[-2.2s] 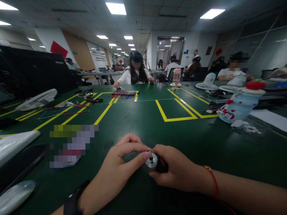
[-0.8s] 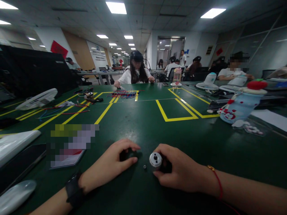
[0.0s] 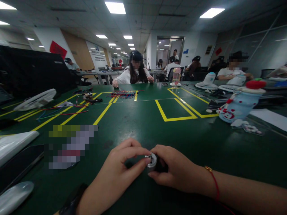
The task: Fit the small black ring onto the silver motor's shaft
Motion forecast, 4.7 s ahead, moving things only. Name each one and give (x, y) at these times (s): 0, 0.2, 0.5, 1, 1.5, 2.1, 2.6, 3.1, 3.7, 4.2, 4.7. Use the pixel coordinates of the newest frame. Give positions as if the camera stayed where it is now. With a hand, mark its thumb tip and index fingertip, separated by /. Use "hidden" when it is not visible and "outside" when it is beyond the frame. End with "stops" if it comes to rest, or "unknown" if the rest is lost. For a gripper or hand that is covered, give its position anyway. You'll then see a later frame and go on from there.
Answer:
small black ring: (149, 156) (151, 157) (152, 158) (153, 158) (151, 157) (143, 161) (144, 164) (143, 165) (144, 167) (150, 157) (151, 157)
left hand: (148, 158)/(154, 157) (147, 158)/(154, 156) (135, 145)/(135, 152) (130, 139)/(131, 144) (149, 158)/(151, 154) (140, 161)/(143, 164) (140, 163)/(145, 164) (132, 148)/(138, 148) (143, 167)/(145, 167) (149, 159)/(157, 155) (133, 142)/(135, 145)

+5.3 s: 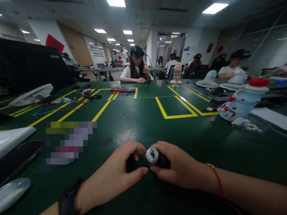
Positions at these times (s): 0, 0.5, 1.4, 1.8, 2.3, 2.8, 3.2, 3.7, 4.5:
small black ring: (152, 153) (150, 150) (143, 164) (143, 164) (149, 151) (150, 154) (153, 153) (152, 153) (152, 150)
left hand: (145, 168)/(148, 156) (147, 149)/(152, 151) (131, 143)/(136, 142) (134, 160)/(141, 154) (145, 152)/(151, 152) (144, 154)/(153, 152) (135, 144)/(137, 149) (135, 145)/(139, 149) (150, 151)/(156, 152)

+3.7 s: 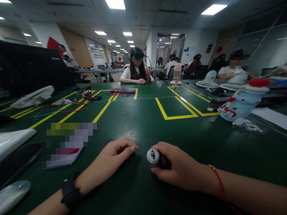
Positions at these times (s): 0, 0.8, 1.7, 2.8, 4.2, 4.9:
small black ring: (153, 154) (153, 152) (145, 162) (143, 165) (153, 154) (154, 154)
left hand: (136, 147)/(139, 151) (150, 152)/(156, 154) (143, 162)/(148, 163) (127, 153)/(135, 155) (140, 148)/(141, 151) (125, 134)/(118, 153)

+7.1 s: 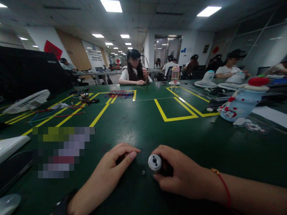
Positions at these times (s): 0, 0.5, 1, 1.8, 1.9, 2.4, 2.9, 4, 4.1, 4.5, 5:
small black ring: (143, 172) (143, 172) (143, 172) (153, 160) (153, 161) (153, 163) (154, 163) (150, 154) (144, 157) (146, 172) (145, 174)
left hand: (136, 153)/(142, 155) (130, 145)/(129, 150) (138, 177)/(142, 165) (146, 160)/(157, 156) (146, 160)/(157, 156) (143, 162)/(150, 148) (128, 143)/(132, 147) (145, 155)/(150, 155) (142, 157)/(146, 157) (145, 173)/(150, 173) (130, 149)/(131, 150)

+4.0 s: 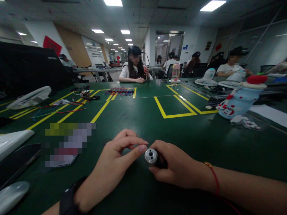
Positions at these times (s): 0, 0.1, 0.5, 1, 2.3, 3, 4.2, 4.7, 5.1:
small black ring: (148, 146) (142, 149) (145, 164) (143, 164) (152, 151) (152, 153) (152, 152) (143, 158) (143, 165)
left hand: (144, 147)/(148, 147) (140, 150)/(144, 149) (144, 164)/(148, 164) (129, 143)/(130, 144) (148, 153)/(154, 152) (135, 146)/(139, 149) (150, 153)/(157, 152) (141, 158)/(146, 159) (142, 160)/(149, 156)

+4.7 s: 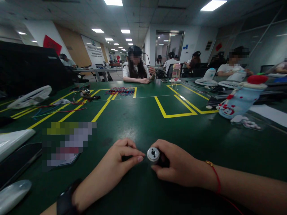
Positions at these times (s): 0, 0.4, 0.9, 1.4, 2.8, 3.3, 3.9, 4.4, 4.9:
small black ring: (144, 157) (144, 164) (144, 165) (145, 162) (153, 153) (153, 154) (153, 153) (143, 146) (144, 162)
left hand: (142, 157)/(147, 159) (142, 159)/(149, 155) (130, 143)/(135, 143) (143, 163)/(146, 162) (129, 136)/(132, 136) (130, 138)/(133, 137) (151, 153)/(157, 152) (141, 145)/(144, 147) (144, 161)/(146, 163)

